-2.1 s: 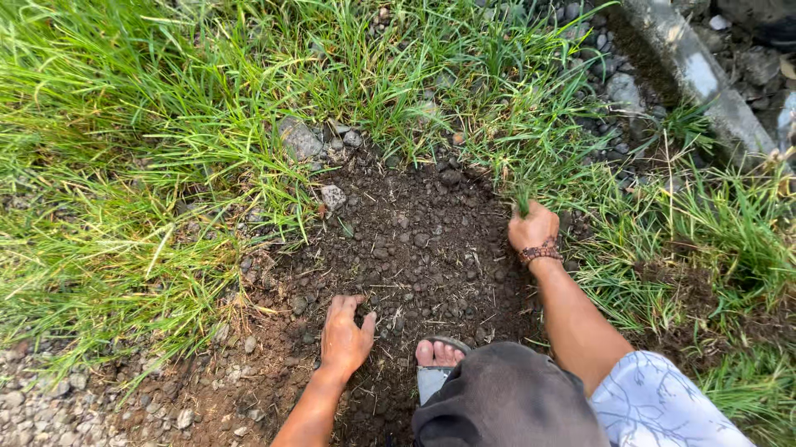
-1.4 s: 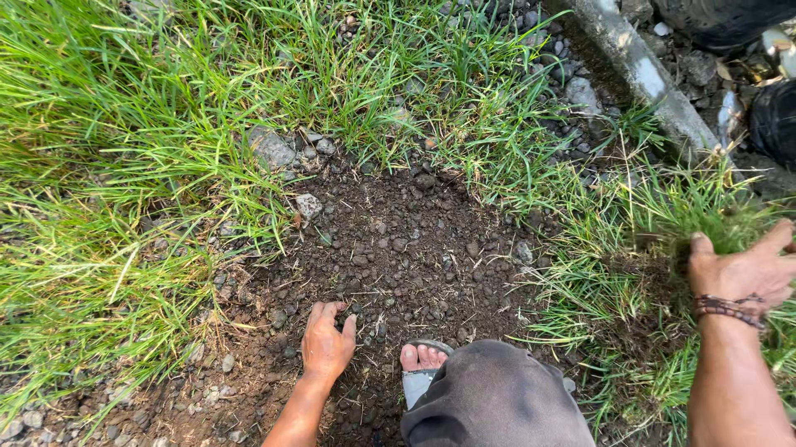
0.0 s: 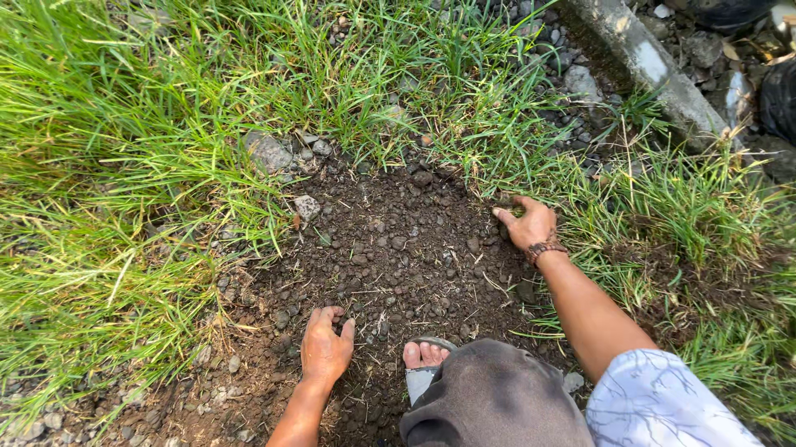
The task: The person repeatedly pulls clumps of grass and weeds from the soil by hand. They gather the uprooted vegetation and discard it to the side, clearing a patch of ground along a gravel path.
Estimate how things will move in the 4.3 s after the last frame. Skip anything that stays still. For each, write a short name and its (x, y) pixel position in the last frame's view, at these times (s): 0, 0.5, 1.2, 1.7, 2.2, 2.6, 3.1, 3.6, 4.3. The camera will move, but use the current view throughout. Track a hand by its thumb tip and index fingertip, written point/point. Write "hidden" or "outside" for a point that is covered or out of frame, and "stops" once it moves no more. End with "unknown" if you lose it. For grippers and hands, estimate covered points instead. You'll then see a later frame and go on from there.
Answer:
small handful of low grass and weeds: (510, 181) (510, 181) (510, 181) (526, 190) (516, 172) (518, 179) (495, 181) (563, 197) (483, 153)
right hand: (503, 210)/(517, 200) (527, 208)/(543, 204) (528, 192)/(542, 190) (529, 197)/(532, 193) (507, 174)/(522, 160) (521, 179)/(523, 171) (489, 193)/(498, 170) (549, 200)/(552, 197) (461, 168)/(478, 150)

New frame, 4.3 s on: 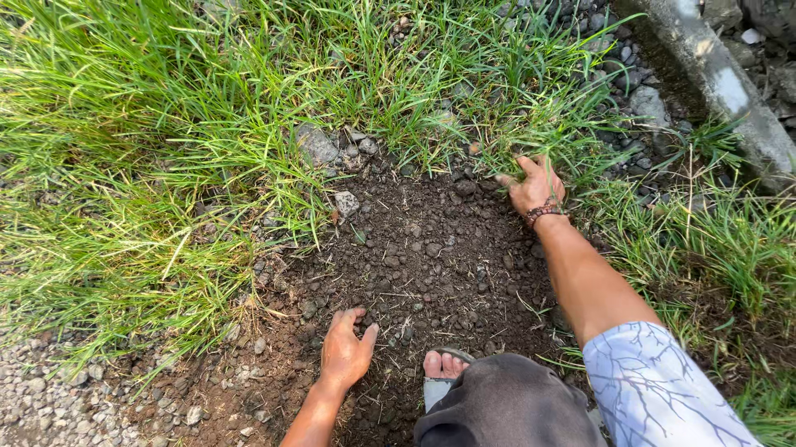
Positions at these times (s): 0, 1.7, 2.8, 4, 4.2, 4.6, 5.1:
small handful of low grass and weeds: (532, 168) (488, 234) hidden hidden hidden hidden hidden
bunch of long green grass with roots: hidden hidden hidden (254, 237) (254, 237) (254, 237) (281, 243)
left hand: (373, 326)/(359, 311) (364, 325)/(349, 309) (362, 288)/(354, 275) unknown
right hand: (500, 177)/(519, 160) (496, 220)/(505, 235) (605, 230)/(630, 188) (476, 248)/(490, 198) (436, 248)/(436, 223) (320, 242)/(309, 216) (329, 237)/(315, 232)

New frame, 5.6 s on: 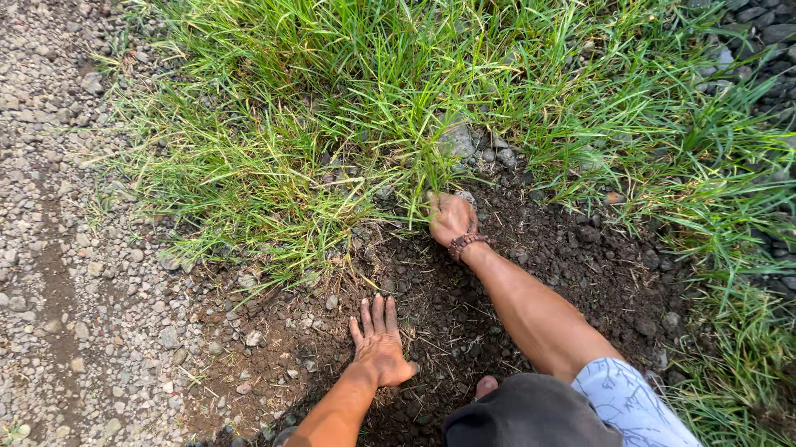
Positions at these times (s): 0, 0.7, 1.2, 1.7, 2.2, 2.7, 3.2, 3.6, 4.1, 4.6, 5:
bunch of long green grass with roots: (429, 186) (436, 186) (435, 176) (442, 170) (487, 171) (405, 226) (386, 263) (440, 212) (477, 286) (475, 222) (410, 193)
left hand: (417, 370)/(386, 299) (415, 368)/(386, 297) (418, 369)/(388, 298) (417, 367)/(388, 296) (416, 371)/(389, 298) (401, 357)/(378, 301) (401, 352)/(397, 317) (387, 335)/(389, 338) (433, 331)/(424, 297) (428, 330)/(414, 305) (410, 343)/(397, 321)
right hand: (433, 194)/(435, 210) (435, 198)/(448, 170) (441, 189)/(443, 192) (449, 182)/(452, 156) (468, 191)/(468, 199) (433, 227)/(417, 212) (415, 255)/(420, 236) (441, 222)/(441, 222) (475, 283)/(489, 262) (451, 236)/(457, 212) (419, 207)/(415, 198)

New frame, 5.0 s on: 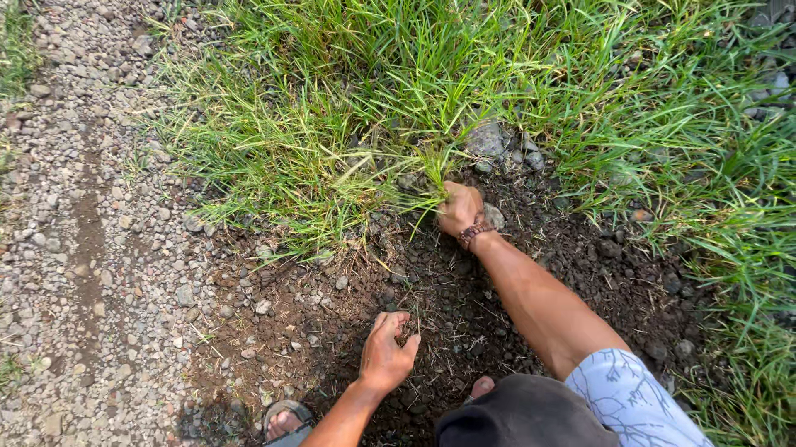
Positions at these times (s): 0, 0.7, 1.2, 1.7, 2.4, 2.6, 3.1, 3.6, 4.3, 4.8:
bunch of long green grass with roots: (435, 189) (432, 164) (513, 258) hidden hidden hidden hidden hidden hidden hidden
grass tuft with pale seed stalks: hidden hidden (396, 189) (396, 189) (421, 154) (418, 160) (420, 146) (426, 142) (406, 146) (425, 134)
left hand: (418, 337)/(407, 314) (431, 309)/(418, 290) (444, 285)/(442, 262) (413, 220)/(403, 212) (422, 160)/(422, 156) (407, 178)/(405, 183) (435, 180)/(436, 172) (421, 142)/(415, 149) (398, 138)/(396, 144) (430, 142)/(428, 141)
right hand: (439, 204)/(436, 195) (442, 179)/(446, 165) (540, 264)/(535, 259) unknown

